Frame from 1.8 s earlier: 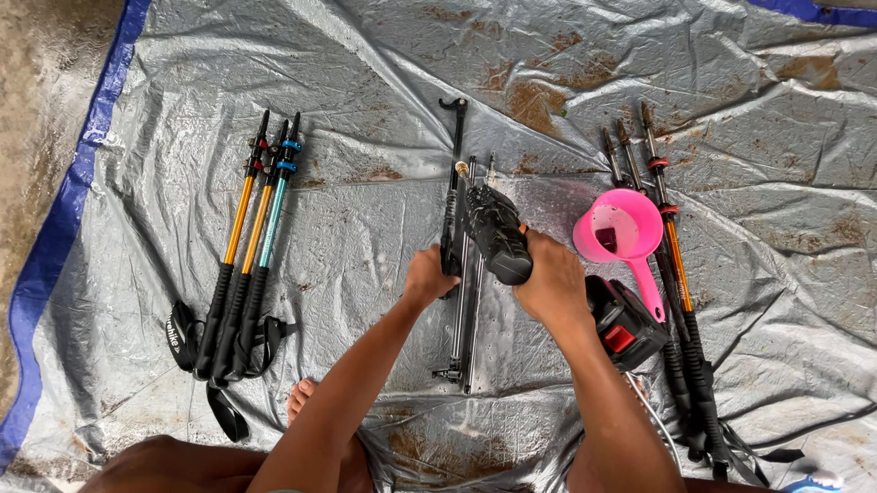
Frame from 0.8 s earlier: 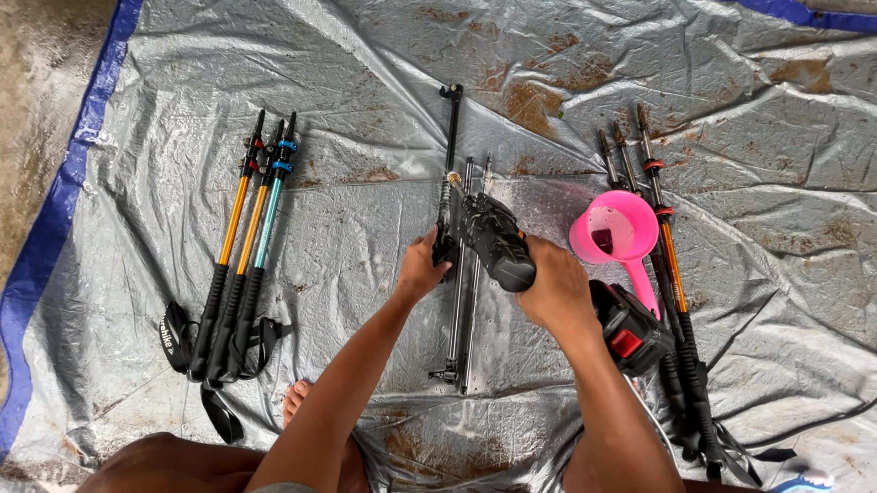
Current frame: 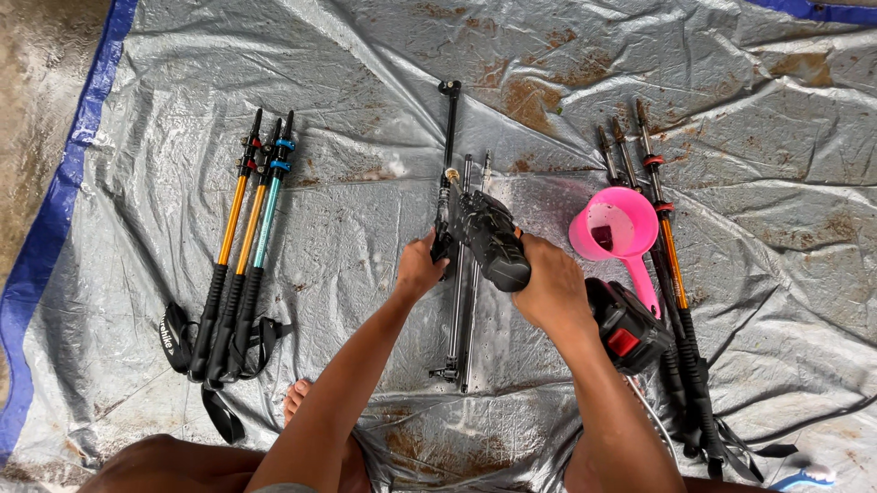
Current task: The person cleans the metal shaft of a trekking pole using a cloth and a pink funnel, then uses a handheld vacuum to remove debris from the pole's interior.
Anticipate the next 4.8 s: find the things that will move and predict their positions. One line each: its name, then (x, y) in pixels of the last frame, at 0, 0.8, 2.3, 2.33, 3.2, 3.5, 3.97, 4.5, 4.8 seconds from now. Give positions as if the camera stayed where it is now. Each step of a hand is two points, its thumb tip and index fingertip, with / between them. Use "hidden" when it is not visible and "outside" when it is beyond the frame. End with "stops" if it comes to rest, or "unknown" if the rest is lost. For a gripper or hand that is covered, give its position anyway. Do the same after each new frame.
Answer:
black cordless pressure washer gun: (526, 267) (533, 261) (535, 263) (535, 263) (541, 260) (537, 275) (540, 273) (537, 282) (534, 276)
black trekking pole handle section with strap: (447, 179) (448, 185) (441, 241) (438, 242) (436, 221) (432, 223) (434, 222) (438, 210) (438, 208)
left hand: (448, 260)/(433, 230) (457, 260)/(453, 236) (436, 236)/(438, 236) (437, 236)/(439, 238) (439, 235)/(432, 223) (439, 248)/(429, 215) (430, 256)/(420, 250) (443, 255)/(421, 246) (440, 252)/(432, 225)
right hand: (529, 286)/(521, 263) (536, 278)/(528, 255) (539, 284)/(530, 254) (538, 284)/(529, 254) (543, 279)/(538, 246) (538, 292)/(526, 263) (540, 293)/(532, 264) (535, 302)/(528, 274) (533, 293)/(526, 265)

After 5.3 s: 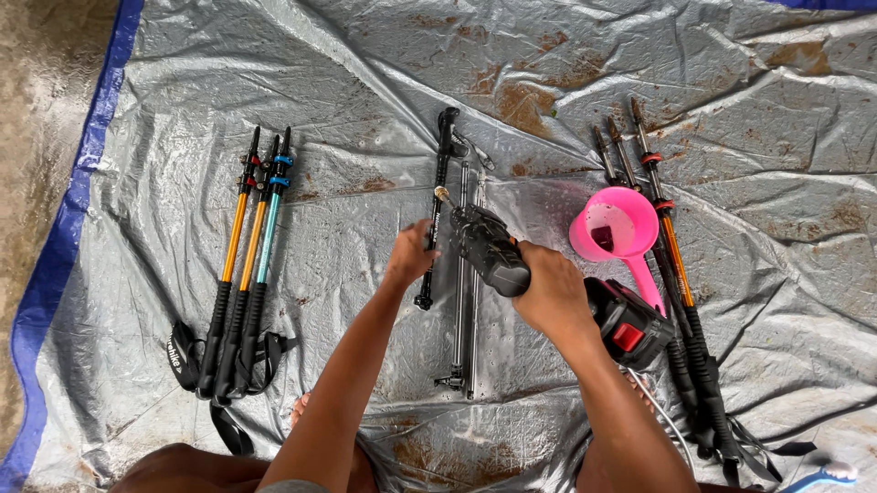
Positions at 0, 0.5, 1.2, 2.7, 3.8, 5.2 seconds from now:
black cordless pressure washer gun: (523, 275) (530, 272) (527, 265) (533, 255) (533, 246) (525, 257)
left hand: (439, 255)/(434, 225) (440, 259)/(439, 224) (440, 264)/(434, 231) (434, 256)/(420, 226) (433, 265)/(427, 244) (445, 263)/(429, 245)
right hand: (528, 292)/(518, 268) (533, 287)/(521, 260) (532, 276)/(521, 259) (539, 267)/(533, 248) (538, 260)/(538, 239) (529, 272)/(523, 252)

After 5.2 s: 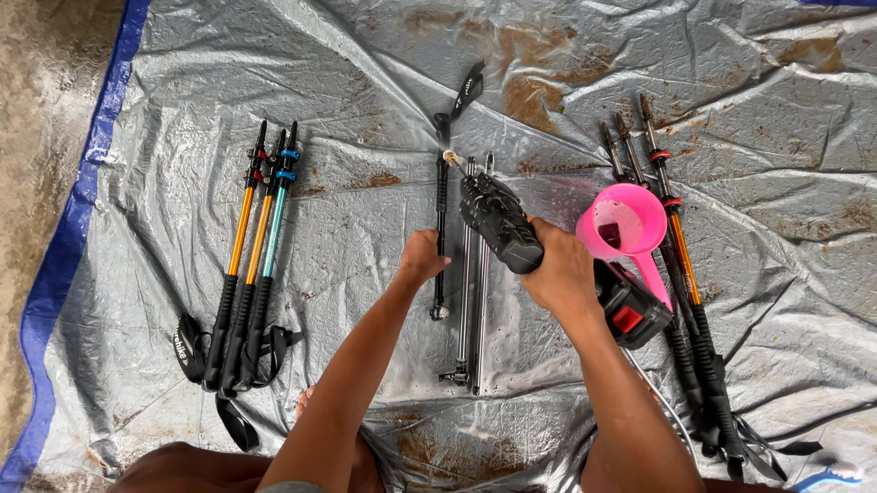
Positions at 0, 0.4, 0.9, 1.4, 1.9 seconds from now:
black cordless pressure washer gun: (532, 253) (542, 254) (548, 257) stops
black trekking pole handle section with strap: (441, 216) (440, 215) (439, 197) (439, 192) (444, 184)
left hand: (450, 259)/(434, 241) (443, 258)/(433, 233) (448, 255)/(434, 222) (445, 255)/(432, 243) (441, 251)/(430, 239)
right hand: (535, 268)/(529, 249) (548, 269)/(537, 236) stops

